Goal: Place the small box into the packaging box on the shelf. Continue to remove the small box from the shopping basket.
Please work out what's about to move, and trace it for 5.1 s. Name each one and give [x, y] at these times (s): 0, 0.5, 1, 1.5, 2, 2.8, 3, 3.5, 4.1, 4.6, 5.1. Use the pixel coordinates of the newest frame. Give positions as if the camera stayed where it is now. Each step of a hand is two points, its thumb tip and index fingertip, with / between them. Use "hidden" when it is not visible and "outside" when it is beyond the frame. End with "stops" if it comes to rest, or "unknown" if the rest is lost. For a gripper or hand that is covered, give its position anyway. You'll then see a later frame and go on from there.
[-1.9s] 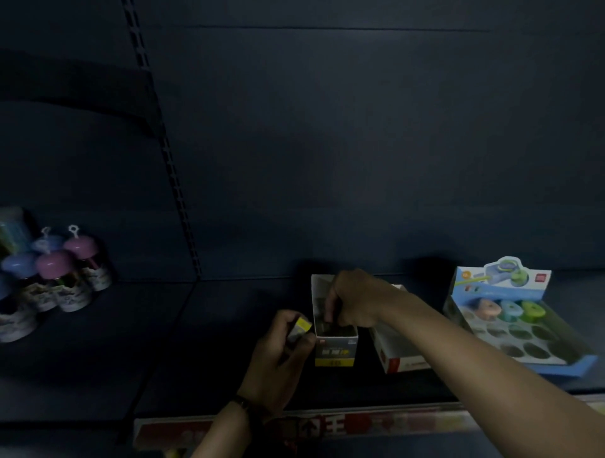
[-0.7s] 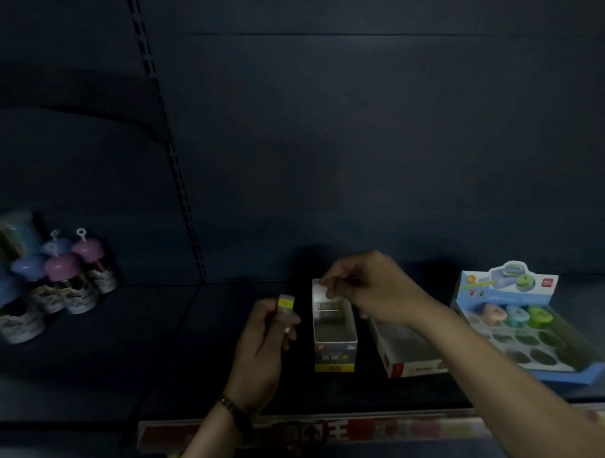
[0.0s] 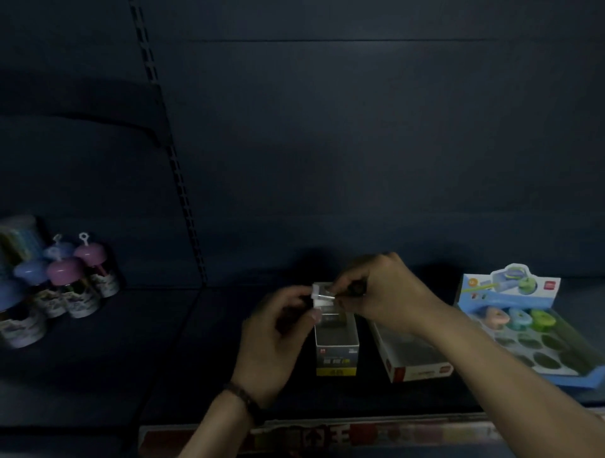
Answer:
left hand: [316, 312]/[314, 293] [320, 346]/[324, 339] [320, 348]/[324, 339] [426, 436]/[426, 441] outside unknown
right hand: [337, 300]/[331, 292] [336, 330]/[336, 322] [336, 324]/[326, 329] [457, 403]/[445, 391] unknown

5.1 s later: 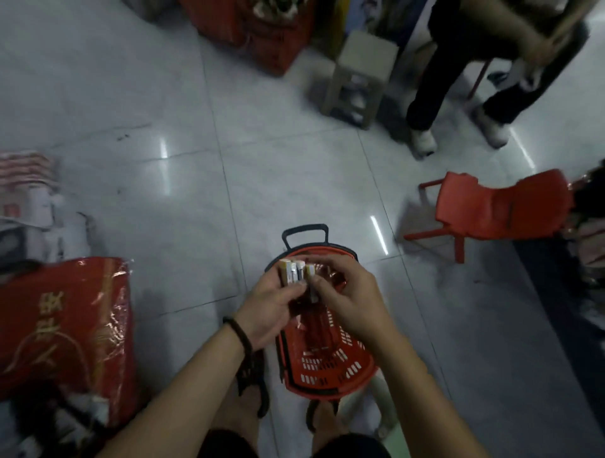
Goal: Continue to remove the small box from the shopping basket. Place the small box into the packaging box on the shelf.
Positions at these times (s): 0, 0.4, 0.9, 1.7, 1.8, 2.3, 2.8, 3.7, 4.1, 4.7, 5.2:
small gray and yellow eraser box: [311, 280] [190, 386] hidden hidden hidden hidden hidden hidden hidden hidden hidden
bunch of small gray and yellow eraser boxes: [294, 274] [106, 421] hidden hidden hidden hidden hidden hidden hidden hidden hidden
left hand: [307, 286]/[312, 266] [167, 428]/[154, 383] unknown
right hand: [313, 278]/[310, 259] [199, 374]/[170, 354] unknown

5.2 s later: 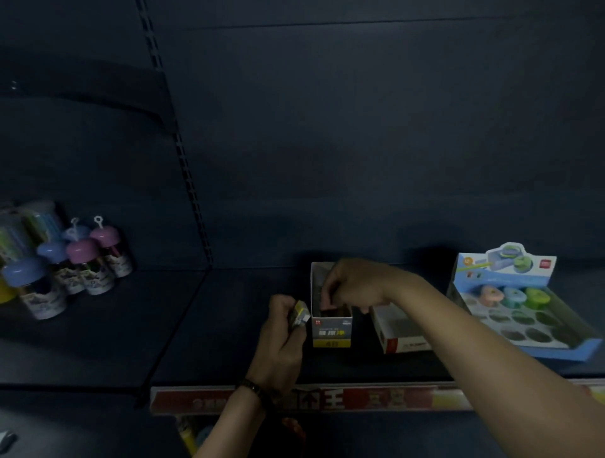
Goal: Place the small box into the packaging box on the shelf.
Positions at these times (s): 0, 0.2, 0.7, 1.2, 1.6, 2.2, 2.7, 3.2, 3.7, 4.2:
small gray and yellow eraser box: hidden hidden [297, 307] [329, 288] hidden hidden hidden hidden hidden hidden
bunch of small gray and yellow eraser boxes: [300, 314] [297, 312] [285, 321] [290, 311] [290, 311] [291, 304] [295, 297] [320, 265] hidden hidden
left hand: [302, 320]/[301, 317] [303, 313]/[303, 309] [296, 317]/[295, 310] [298, 315]/[295, 298] [298, 314]/[296, 300] [296, 311]/[296, 295] [293, 310]/[288, 288] [313, 318]/[303, 297] [317, 323]/[318, 315] [316, 325]/[314, 310]
right hand: [333, 302]/[323, 308] [323, 280]/[310, 276] [297, 320]/[292, 303] [334, 294]/[333, 284] [328, 302]/[330, 304] [321, 282]/[310, 281] [301, 293]/[296, 280] [318, 261]/[314, 251] [322, 296]/[319, 298] [332, 280]/[316, 282]

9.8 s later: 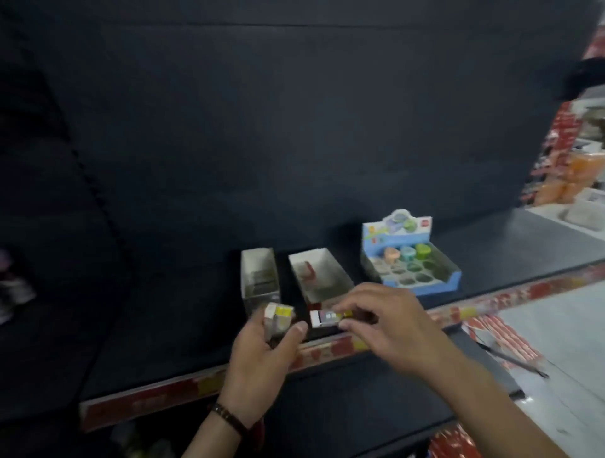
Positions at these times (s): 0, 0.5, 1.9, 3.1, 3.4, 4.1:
small gray and yellow eraser box: [329, 317] [253, 265] hidden hidden hidden hidden
bunch of small gray and yellow eraser boxes: [278, 319] [224, 297] [213, 259] [217, 288] [211, 267] [255, 252]
left hand: [301, 321]/[295, 322] [249, 303]/[231, 285] [224, 260]/[223, 260] [218, 286]/[217, 271] [198, 265]/[204, 266] [263, 298]/[262, 293]
right hand: [340, 323]/[336, 314] [260, 257]/[260, 259] [237, 264]/[233, 257] [255, 265]/[252, 267] [243, 254]/[237, 248] [262, 248]/[256, 247]

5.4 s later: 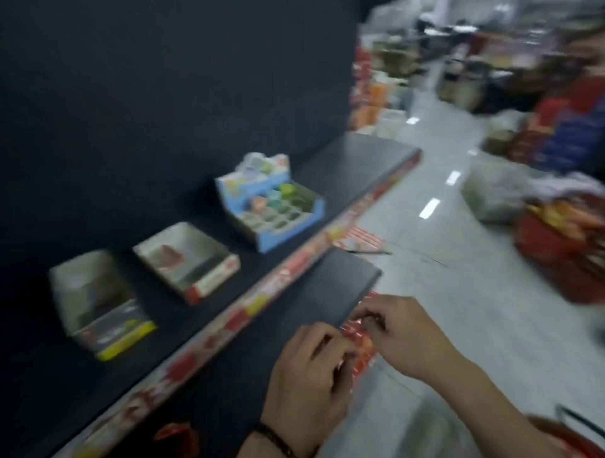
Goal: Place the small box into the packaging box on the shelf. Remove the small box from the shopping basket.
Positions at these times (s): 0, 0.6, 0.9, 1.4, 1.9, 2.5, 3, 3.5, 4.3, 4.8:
bunch of small gray and yellow eraser boxes: hidden hidden hidden hidden hidden hidden outside outside outside [444, 406]
small gray and yellow eraser box: hidden hidden hidden hidden hidden hidden hidden hidden outside [501, 406]
left hand: [348, 356]/[352, 356] outside outside outside outside outside outside outside outside [467, 404]/[482, 421]
right hand: [367, 320]/[351, 322] outside outside outside outside outside outside outside outside [505, 408]/[501, 395]

